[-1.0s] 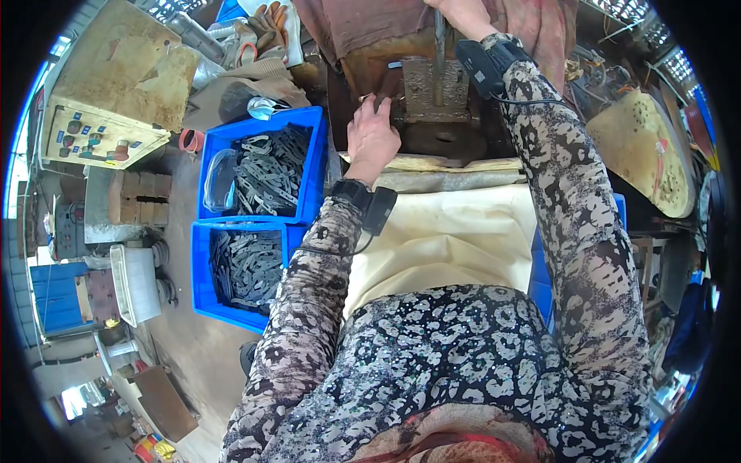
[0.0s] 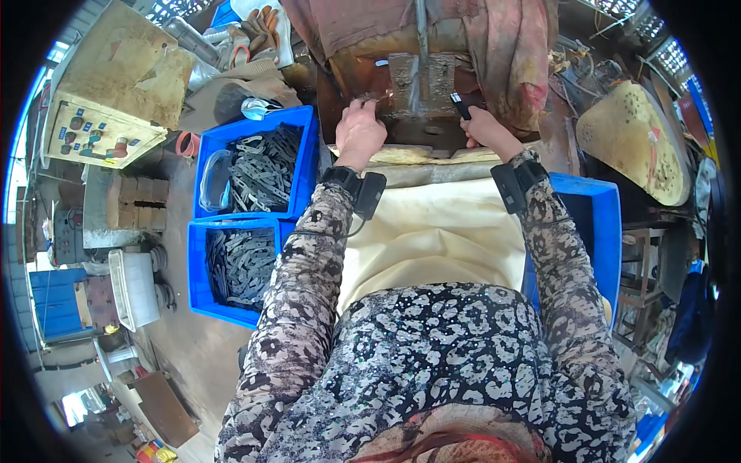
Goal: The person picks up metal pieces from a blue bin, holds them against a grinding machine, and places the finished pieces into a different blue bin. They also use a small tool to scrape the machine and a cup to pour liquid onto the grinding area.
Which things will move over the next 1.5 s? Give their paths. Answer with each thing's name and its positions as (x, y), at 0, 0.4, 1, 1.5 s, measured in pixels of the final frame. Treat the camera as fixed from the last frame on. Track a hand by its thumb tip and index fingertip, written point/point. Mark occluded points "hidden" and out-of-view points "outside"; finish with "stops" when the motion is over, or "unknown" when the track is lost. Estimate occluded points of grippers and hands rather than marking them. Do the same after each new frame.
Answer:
dark flat metal piece: (461, 106) (466, 100) (469, 103) (479, 100)
dark flat metal piece: (370, 100) (368, 99) (366, 101) (280, 143)
left hand: (377, 122)/(372, 102) (377, 122)/(373, 108) (382, 121)/(378, 106) (273, 156)/(274, 148)
right hand: (460, 121)/(465, 123) (464, 112)/(474, 114) (469, 117)/(476, 118) (477, 110)/(487, 112)

